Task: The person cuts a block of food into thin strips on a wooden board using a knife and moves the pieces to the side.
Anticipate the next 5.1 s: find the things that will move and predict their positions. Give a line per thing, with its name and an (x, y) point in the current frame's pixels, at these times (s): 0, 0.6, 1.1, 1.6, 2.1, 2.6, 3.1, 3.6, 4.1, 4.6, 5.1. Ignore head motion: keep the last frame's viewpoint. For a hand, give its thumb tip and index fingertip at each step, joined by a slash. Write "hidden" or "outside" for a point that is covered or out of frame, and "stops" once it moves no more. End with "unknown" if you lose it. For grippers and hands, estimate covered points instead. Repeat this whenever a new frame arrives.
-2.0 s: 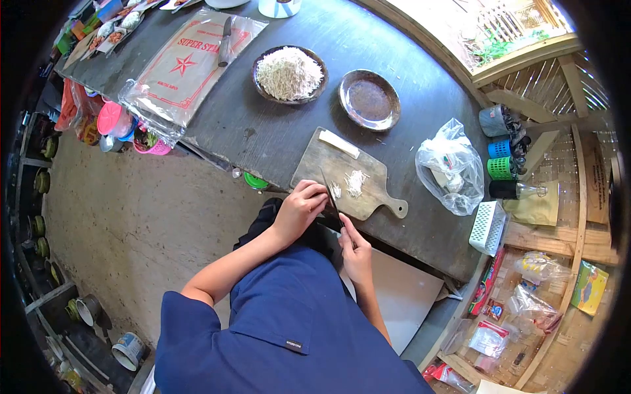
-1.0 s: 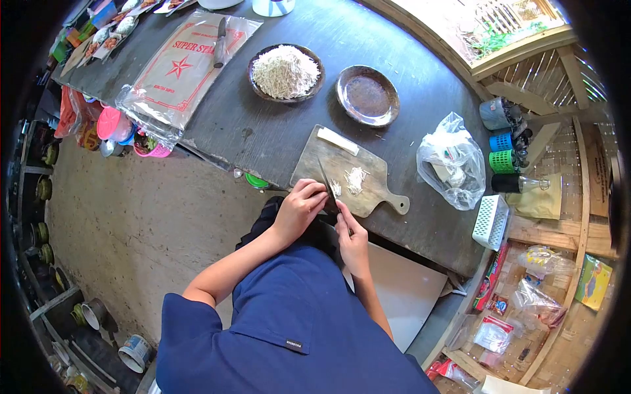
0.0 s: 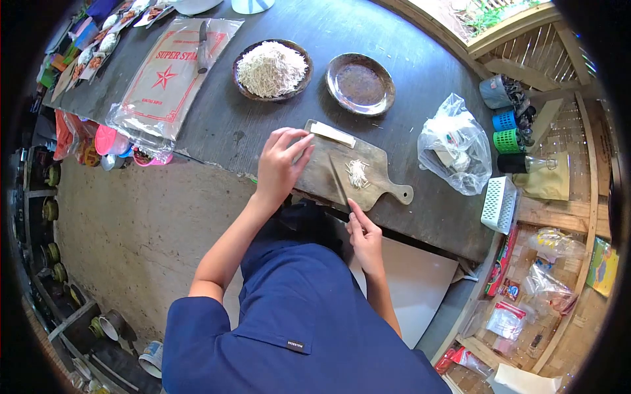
dark-bladed kitchen knife: (342, 191) (355, 206) (357, 198) (351, 198) (348, 209) (348, 205) (347, 206) (345, 200) (344, 195) (347, 194) (346, 200)
long pale food slice: (333, 132) (340, 138) (334, 166) (334, 181) stops
left hand: (308, 149)/(308, 135) (333, 139)/(331, 132) (333, 180)/(337, 165) (326, 194)/(337, 182) stops
right hand: (349, 217)/(346, 200) (359, 234)/(360, 218) (361, 224)/(362, 207) (356, 222)/(358, 205) (352, 234)/(354, 215) (353, 227)/(353, 211) (351, 227)/(353, 212) (350, 223)/(354, 208) (348, 213)/(348, 198) (352, 218)/(352, 203) (351, 223)/(350, 208)

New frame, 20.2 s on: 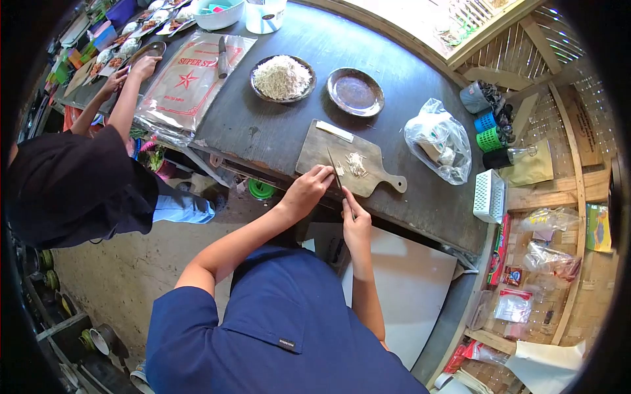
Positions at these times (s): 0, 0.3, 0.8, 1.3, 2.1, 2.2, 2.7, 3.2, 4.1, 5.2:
long pale food slice: (331, 171) (326, 172) (319, 173) stops

